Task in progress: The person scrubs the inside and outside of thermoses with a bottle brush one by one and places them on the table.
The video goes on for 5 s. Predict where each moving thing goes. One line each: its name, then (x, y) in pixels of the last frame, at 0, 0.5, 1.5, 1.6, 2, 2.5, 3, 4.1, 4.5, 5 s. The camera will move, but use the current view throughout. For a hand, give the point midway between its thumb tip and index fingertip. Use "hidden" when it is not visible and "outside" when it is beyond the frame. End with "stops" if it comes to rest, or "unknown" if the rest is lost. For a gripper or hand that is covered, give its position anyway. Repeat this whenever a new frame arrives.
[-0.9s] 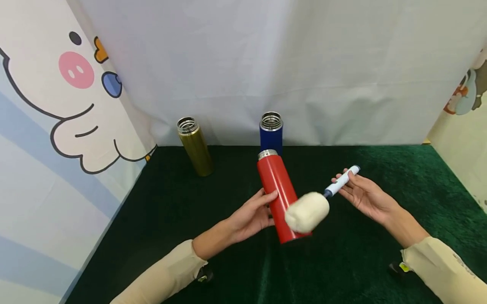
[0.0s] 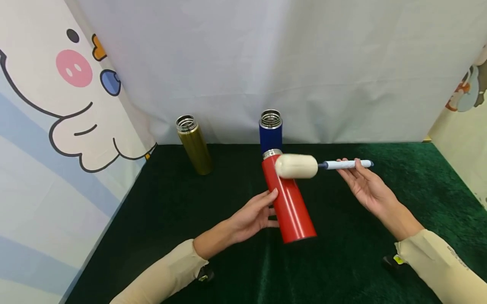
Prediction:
red thermos: (287, 196) (282, 194) (286, 196) (288, 196) (286, 199) (267, 184) (264, 183) (243, 169) (237, 148) (235, 145)
sponge bottle brush with light blue handle: (325, 165) (332, 187) (334, 192) (335, 194) (332, 176) (327, 204) (321, 203) (348, 186) (369, 180) (377, 178)
left hand: (276, 186) (273, 184) (278, 187) (278, 188) (278, 189) (259, 178) (257, 176) (241, 166) (236, 150) (233, 146)
right hand: (344, 160) (341, 165) (339, 169) (337, 169) (344, 166) (345, 171) (343, 168) (366, 169) (387, 169) (393, 171)

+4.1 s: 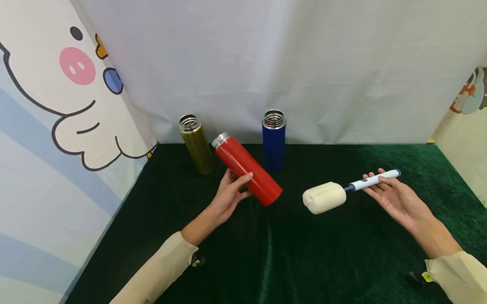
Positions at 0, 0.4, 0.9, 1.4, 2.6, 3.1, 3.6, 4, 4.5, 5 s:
red thermos: (247, 169) (241, 148) (238, 145) stops
gold thermos: (197, 145) (197, 145) (197, 145) (197, 145) (272, 187) (294, 199) (293, 198) (292, 199) (286, 190) (284, 192)
sponge bottle brush with light blue handle: (352, 187) (372, 181) (380, 180) (382, 182) hidden (360, 122) (302, 140) (292, 175) (318, 170) (324, 168)
left hand: (243, 166) (238, 149) (235, 146) (211, 165) (268, 188) (287, 196) (287, 196) (287, 203) (273, 197) (268, 197)
right hand: (370, 171) (391, 170) (397, 172) (402, 174) unknown

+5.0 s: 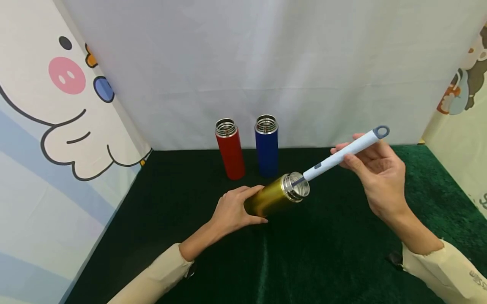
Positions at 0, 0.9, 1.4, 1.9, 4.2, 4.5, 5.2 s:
gold thermos: (277, 196) (280, 190) (287, 198) (288, 204) (280, 206) (284, 211) (284, 207)
sponge bottle brush with light blue handle: (315, 171) (347, 164) (334, 176) (321, 187) hidden (313, 195) (316, 187)
left hand: (262, 201) (261, 197) (265, 199) (268, 206) (263, 212) stops
right hand: (332, 151) (373, 145) unknown

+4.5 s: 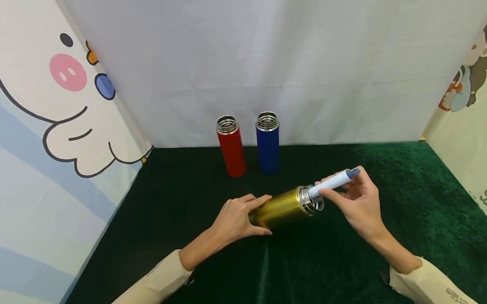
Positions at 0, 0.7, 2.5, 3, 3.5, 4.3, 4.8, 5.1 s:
gold thermos: (285, 208) (285, 204) (281, 202) (288, 205) (283, 196) (283, 195) (282, 200) (287, 204)
sponge bottle brush with light blue handle: (314, 192) (317, 184) (369, 158) (374, 142) (371, 161) (374, 166) (368, 152) (371, 148)
right hand: (322, 177) (323, 172) (387, 136) (393, 121) (383, 135) (383, 143) (386, 134) (387, 132)

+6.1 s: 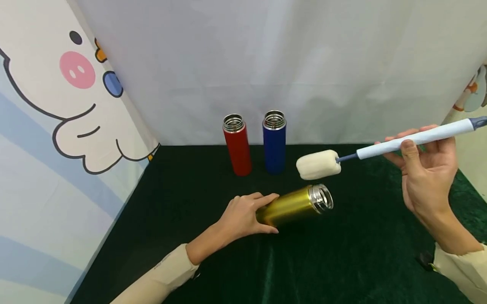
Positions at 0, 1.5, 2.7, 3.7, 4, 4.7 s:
gold thermos: (294, 205) (282, 196) (273, 192) (276, 193) (287, 212) (281, 198)
sponge bottle brush with light blue handle: (380, 149) (336, 178) (335, 204) (334, 198) (329, 160) (327, 185)
left hand: (273, 208) (273, 193) (269, 188) (270, 184) (277, 198) (273, 188)
right hand: (397, 136) (354, 163) (341, 174) (341, 171) (344, 158) (341, 168)

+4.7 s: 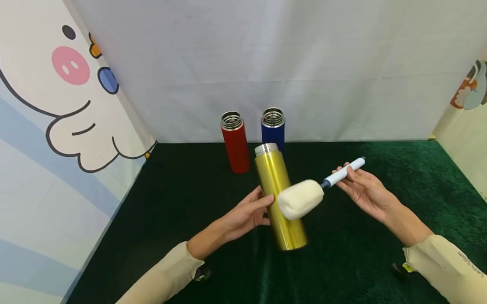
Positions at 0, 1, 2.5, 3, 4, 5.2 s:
gold thermos: (279, 197) (277, 193) (279, 192) (276, 190) (286, 204) (278, 190)
sponge bottle brush with light blue handle: (326, 183) (327, 164) (327, 176) (327, 176) (327, 156) (329, 171)
right hand: (340, 166) (338, 154) (341, 165) (340, 164) (341, 157) (342, 164)

